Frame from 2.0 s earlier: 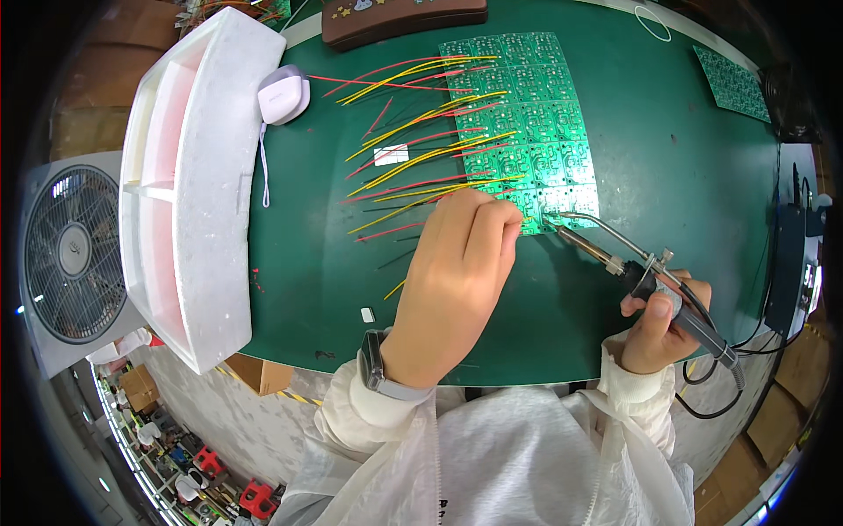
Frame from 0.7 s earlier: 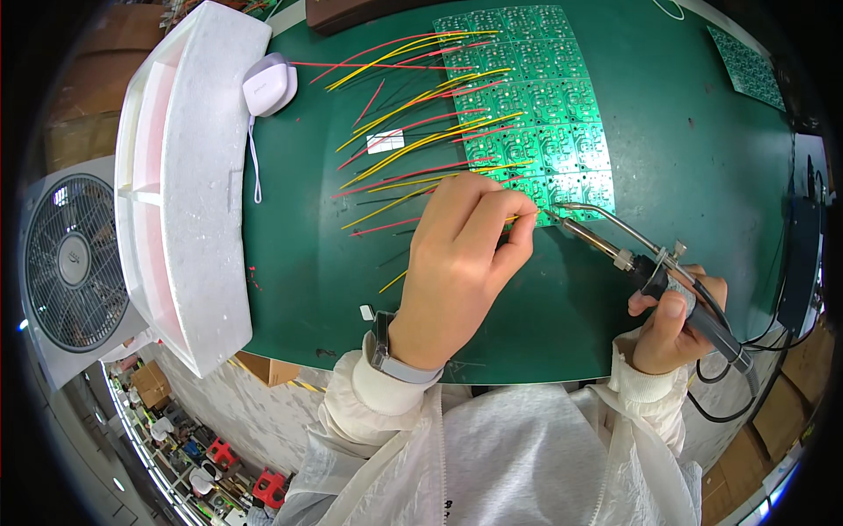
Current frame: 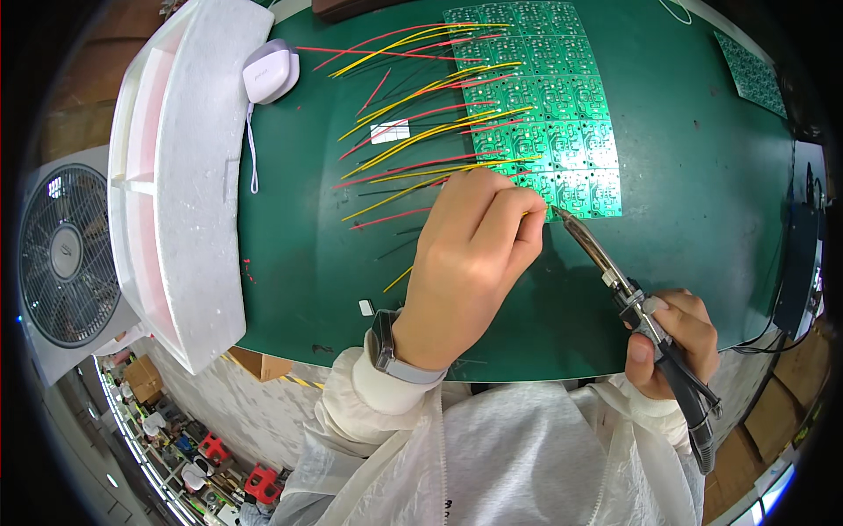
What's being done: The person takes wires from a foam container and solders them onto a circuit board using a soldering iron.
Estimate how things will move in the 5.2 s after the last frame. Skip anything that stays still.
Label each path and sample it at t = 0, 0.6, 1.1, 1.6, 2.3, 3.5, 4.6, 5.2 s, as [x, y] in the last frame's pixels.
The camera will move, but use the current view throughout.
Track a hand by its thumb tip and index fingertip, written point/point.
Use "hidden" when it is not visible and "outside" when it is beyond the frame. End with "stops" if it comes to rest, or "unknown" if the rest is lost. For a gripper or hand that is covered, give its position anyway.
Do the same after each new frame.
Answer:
soldering iron with solder feed tube: [637, 312] [658, 316] [679, 292] [688, 273] [690, 59] [694, 179] [678, 186] [666, 195]
yellow wire: [406, 275] [409, 271] [499, 329] stops
red wire: hidden hidden hidden hidden [199, 80] [517, 111] [520, 118] [530, 116]
left hand: [524, 213]/[529, 205] [526, 216]/[533, 205] [132, 153]/[126, 133] [205, 94]/[204, 89] [194, 93]/[196, 92] [536, 112]/[537, 99] stops
right hand: [623, 339]/[666, 305] [645, 353]/[684, 321] [682, 334]/[699, 293] [696, 311]/[703, 271] [679, 54]/[684, 57] [708, 180]/[707, 178] [685, 193]/[693, 196] [651, 215]/[687, 191]

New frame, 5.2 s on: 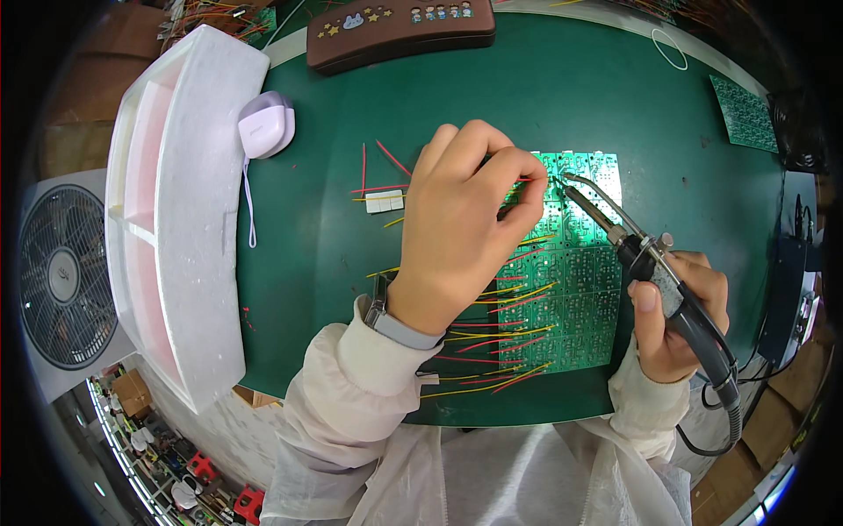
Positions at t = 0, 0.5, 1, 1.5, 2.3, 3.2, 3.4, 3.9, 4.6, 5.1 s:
soldering iron with solder feed tube: [645, 266] [645, 271] [690, 267] [696, 254] [679, 270] [652, 299] [652, 300] [649, 301] [649, 305] [640, 321]
red wire: [519, 181] [397, 187] [386, 186] [444, 185] stops
red wire: hidden hidden hidden hidden [523, 207] [409, 231] [520, 229] [521, 231] [413, 234] [416, 234]
left hand: [525, 185]/[529, 176] [524, 185]/[529, 180] [526, 185]/[527, 174] [180, 118]/[184, 107] [492, 210]/[493, 195] [536, 233]/[539, 224] [529, 232]/[534, 222] [531, 232]/[534, 223] [536, 235]/[539, 226] [536, 235]/[541, 229]
right hand: [629, 285]/[666, 261] [628, 293]/[675, 272] [694, 287]/[712, 275] [704, 270]/[713, 253] [672, 293]/[701, 269] [660, 313]/[672, 296] [656, 313]/[669, 295] [654, 314]/[666, 300] [646, 323]/[665, 306] [622, 346]/[661, 316]

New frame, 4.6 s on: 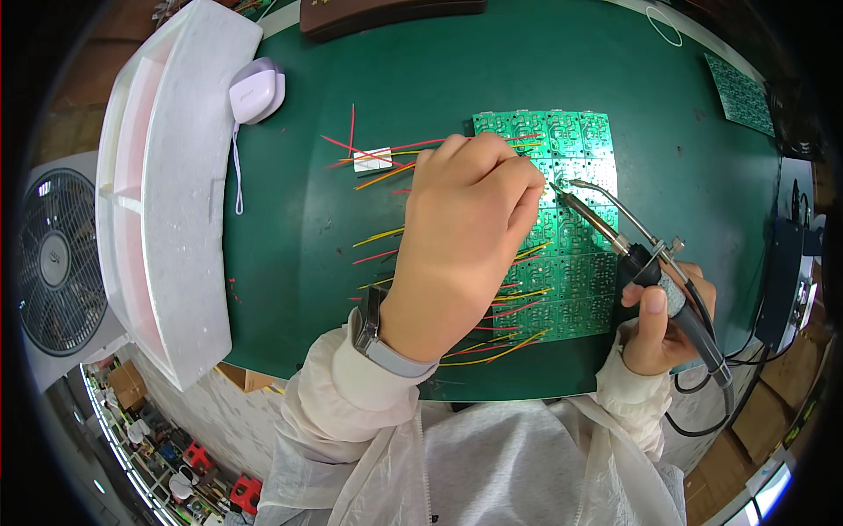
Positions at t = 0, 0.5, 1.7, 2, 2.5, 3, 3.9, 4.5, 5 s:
soldering iron with solder feed tube: [647, 270] [638, 283] [633, 285] [635, 288] [636, 282] [675, 259] [663, 257] [667, 262] [659, 269]
red wire: [402, 192] [405, 192] [402, 194] [401, 194] [399, 195] [418, 187] [456, 172] hidden hidden
right hand: [644, 287]/[663, 272] [621, 310]/[660, 279] [620, 308]/[659, 283] [619, 310]/[660, 283] [621, 304]/[661, 281] [674, 282]/[696, 263] [650, 280]/[684, 260] [672, 273]/[680, 259] [668, 278]/[675, 270]

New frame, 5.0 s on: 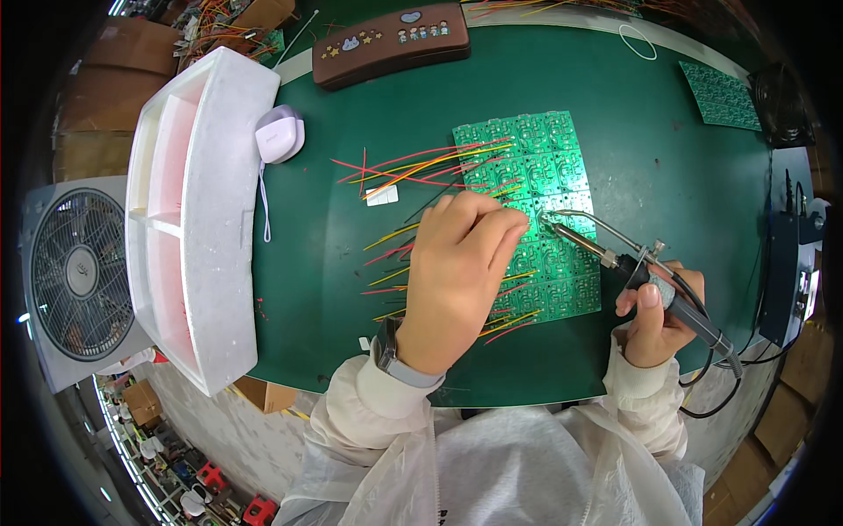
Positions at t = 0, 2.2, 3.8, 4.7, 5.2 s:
soldering iron with solder feed tube: [639, 275] [610, 307] [603, 311] [642, 293] [653, 277]
red wire: [390, 254] hidden hidden [396, 243] [435, 216]
right hand: [647, 282]/[657, 274] [600, 320]/[628, 295] [593, 319]/[622, 304] [629, 306]/[660, 284] [645, 294]/[673, 275]

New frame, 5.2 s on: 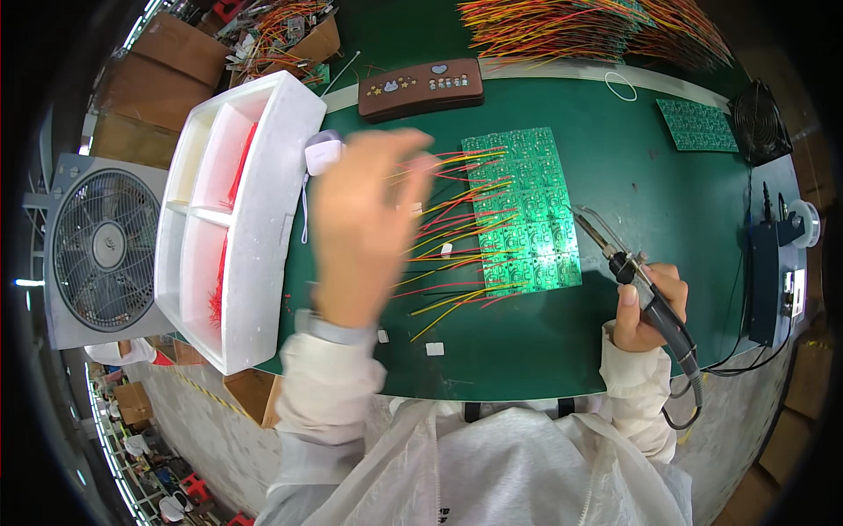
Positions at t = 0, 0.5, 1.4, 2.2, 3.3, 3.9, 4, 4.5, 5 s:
soldering iron with solder feed tube: [628, 272] [626, 271] [622, 283] [611, 286] [601, 297] [593, 306] stops
left hand: [414, 163]/[407, 140] [258, 144]/[261, 137] [494, 235]/[498, 227] [504, 251]/[504, 241] stops
right hand: [622, 286]/[647, 271] [618, 284]/[643, 271] [621, 295]/[638, 283] [618, 288]/[625, 286] [594, 309]/[618, 294] [583, 314]/[603, 292] [581, 315]/[601, 294] [585, 318]/[611, 300] [583, 317]/[609, 299]

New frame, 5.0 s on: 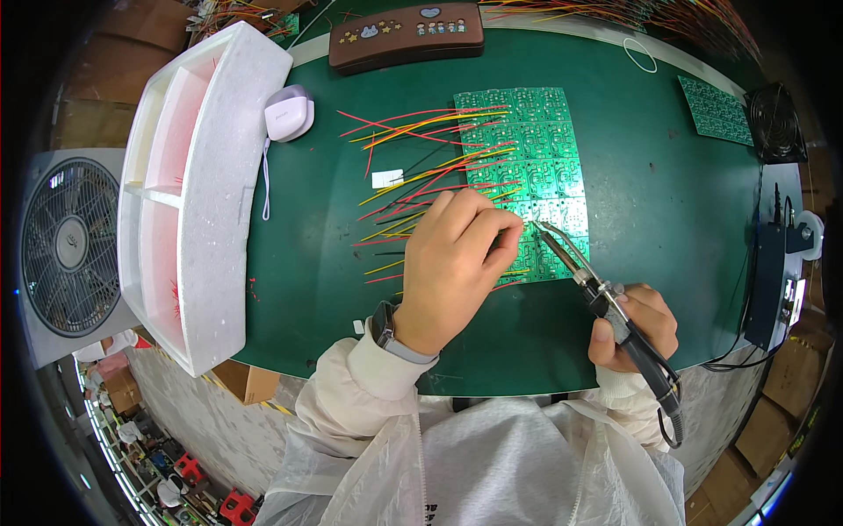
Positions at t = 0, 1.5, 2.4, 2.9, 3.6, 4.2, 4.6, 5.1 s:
soldering iron with solder feed tube: [607, 306] [654, 247] [641, 262] [641, 274] [634, 288] [625, 286] [616, 298] [602, 316]
red wire: [501, 233] [430, 206] stops
red wire: hidden [209, 98] [174, 122] [393, 253] [494, 239] [496, 238] stops
left hand: [507, 232]/[510, 224] [213, 118]/[214, 114] [169, 95]/[173, 92] [500, 236]/[505, 226] [510, 238]/[510, 231] unknown
right hand: [592, 314]/[622, 298] [646, 265]/[668, 244] [639, 281]/[658, 261] [649, 283]/[662, 272] [645, 292]/[652, 285] [632, 292]/[641, 289] [613, 312]/[634, 299] [587, 327]/[623, 310]

